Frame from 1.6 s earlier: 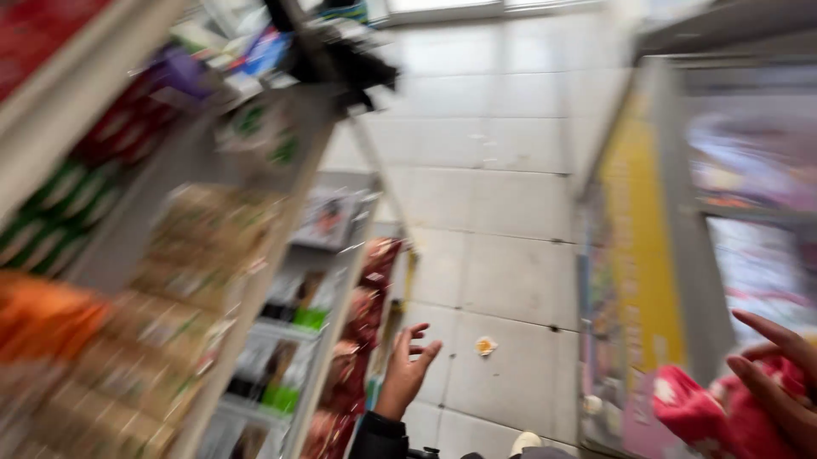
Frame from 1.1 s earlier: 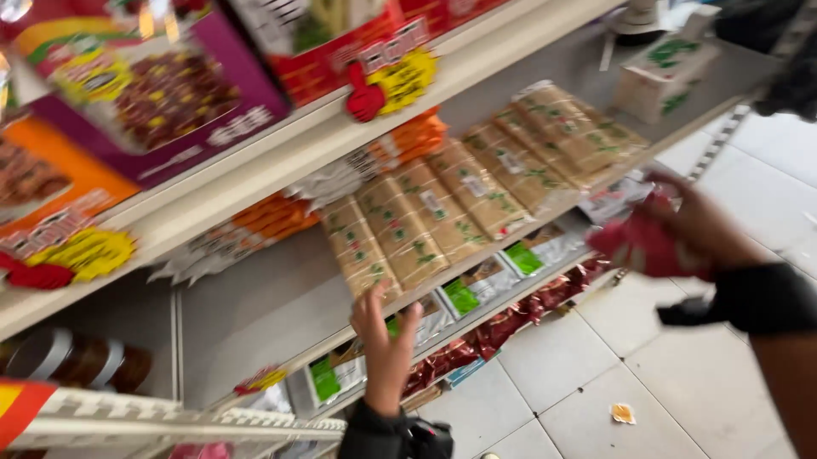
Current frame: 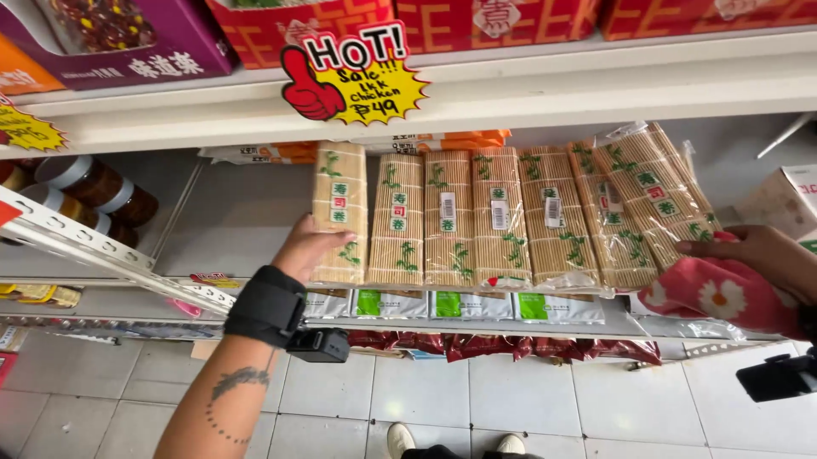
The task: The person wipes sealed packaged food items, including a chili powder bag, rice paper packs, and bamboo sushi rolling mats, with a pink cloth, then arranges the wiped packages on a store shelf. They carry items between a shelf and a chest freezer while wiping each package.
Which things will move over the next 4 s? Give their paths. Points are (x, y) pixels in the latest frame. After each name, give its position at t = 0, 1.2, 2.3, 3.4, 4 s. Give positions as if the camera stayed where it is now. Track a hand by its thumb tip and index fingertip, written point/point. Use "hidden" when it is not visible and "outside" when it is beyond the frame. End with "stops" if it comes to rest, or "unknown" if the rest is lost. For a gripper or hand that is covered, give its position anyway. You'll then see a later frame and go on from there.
pink daisy-print cloth: (715, 291) (671, 279) (632, 270) outside outside
bundle of packaged bamboo sushi mats: (498, 217) (524, 212) (525, 207) (617, 311) outside
left hand: (351, 236)/(346, 216) (435, 223)/(406, 214) (483, 227)/(494, 226) (547, 344)/(578, 300) outside
right hand: (700, 252)/(696, 246) (647, 221)/(664, 217) (604, 232)/(595, 193) (636, 419)/(730, 344) outside

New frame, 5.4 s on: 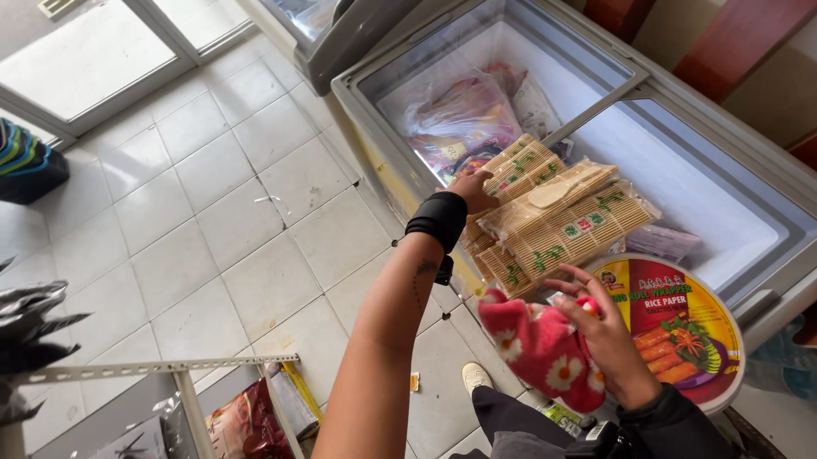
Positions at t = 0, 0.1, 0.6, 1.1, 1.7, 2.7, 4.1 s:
pink daisy-print cloth: (546, 347) (538, 347) outside outside outside (288, 419) hidden
bundle of packaged bamboo sushi mats: (551, 214) (523, 212) (523, 212) (523, 212) (523, 212) hidden hidden
packaged bamboo sushi mat: hidden hidden outside outside (266, 415) hidden hidden
left hand: (500, 207)/(491, 173) (492, 208)/(483, 177) outside outside outside outside outside
right hand: (557, 300)/(561, 266) (554, 301)/(550, 276) outside outside (365, 437)/(327, 419) (230, 424)/(206, 412) outside

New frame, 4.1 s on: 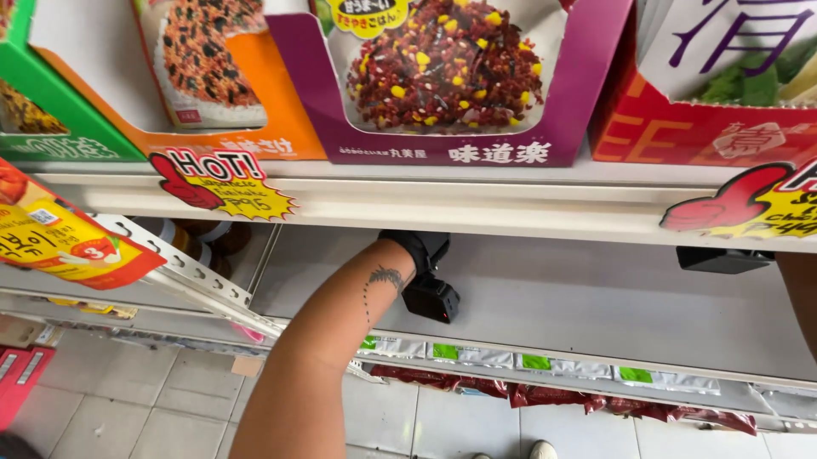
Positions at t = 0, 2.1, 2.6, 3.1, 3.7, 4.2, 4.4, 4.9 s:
pink daisy-print cloth: hidden hidden hidden hidden (666, 295) outside outside outside
left hand: (476, 186)/(474, 181) (472, 159)/(478, 164) (467, 196)/(458, 168) (441, 215)/(411, 153) (581, 328)/(588, 253) outside outside outside

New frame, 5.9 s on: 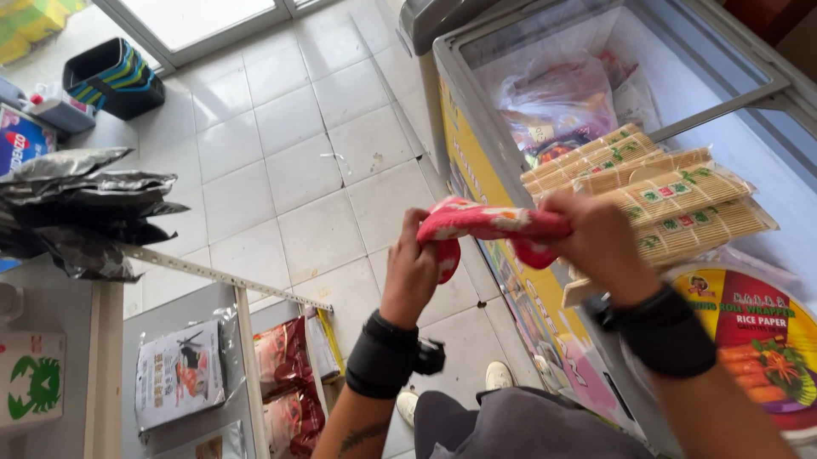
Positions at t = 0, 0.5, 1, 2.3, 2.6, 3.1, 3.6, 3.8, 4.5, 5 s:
pink daisy-print cloth: (492, 227) (530, 241) (711, 291) (319, 284) outside outside outside outside outside outside
packaged bamboo sushi mat: (664, 194) (664, 194) (664, 194) (334, 409) outside outside outside outside outside outside
left hand: (431, 247)/(440, 224) (520, 274)/(502, 217) (598, 244)/(605, 235) (370, 427)/(335, 363) outside outside outside outside outside outside
right hand: (525, 242)/(537, 221) (511, 301)/(514, 254) (667, 297)/(662, 253) (333, 324)/(274, 300) outside outside outside outside outside outside

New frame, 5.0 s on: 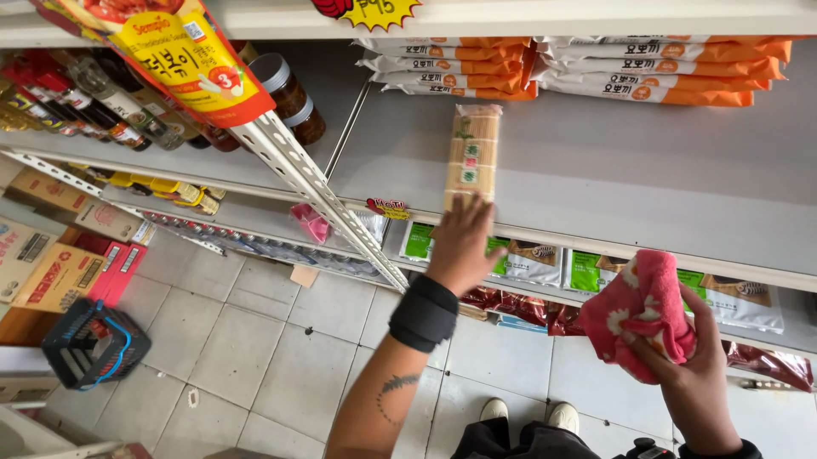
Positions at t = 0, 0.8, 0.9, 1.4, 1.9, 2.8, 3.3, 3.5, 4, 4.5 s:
pink daisy-print cloth: (638, 312) (673, 352) (681, 358) outside hidden outside outside outside outside (653, 347)
packaged bamboo sushi mat: (471, 158) (530, 156) (534, 154) (516, 154) stops
packaged bamboo sushi mat: hidden hidden hidden hidden outside hidden outside outside (787, 362) (743, 241)
left hand: (507, 250)/(489, 201) (557, 253)/(544, 199) (558, 253)/(546, 199) outside outside outside outside outside (675, 370)/(697, 328) (658, 320)/(684, 284)
right hand: (630, 338)/(671, 287) (657, 376)/(715, 330) (662, 381)/(724, 335) outside outside unknown

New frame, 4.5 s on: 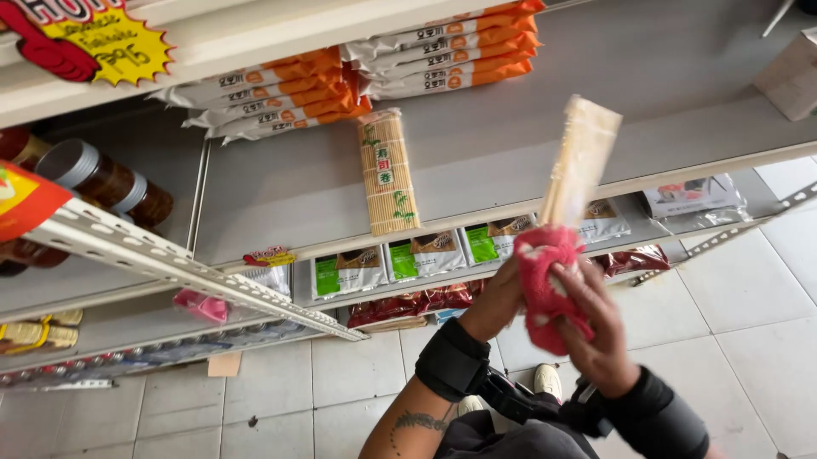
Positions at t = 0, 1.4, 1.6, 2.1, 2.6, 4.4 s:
pink daisy-print cloth: (551, 287) (635, 252) (644, 259) (664, 274) (667, 286) outside
packaged bamboo sushi mat: (574, 179) (465, 170) (473, 170) (455, 172) (445, 156) hidden
left hand: (546, 264)/(553, 227) (476, 228)/(447, 191) (470, 215)/(439, 188) (455, 242)/(463, 210) (456, 217)/(452, 190) outside
right hand: (568, 309)/(574, 257) (640, 272)/(641, 234) (648, 278)/(655, 241) (667, 291)/(674, 253) (674, 305)/(678, 263) unknown

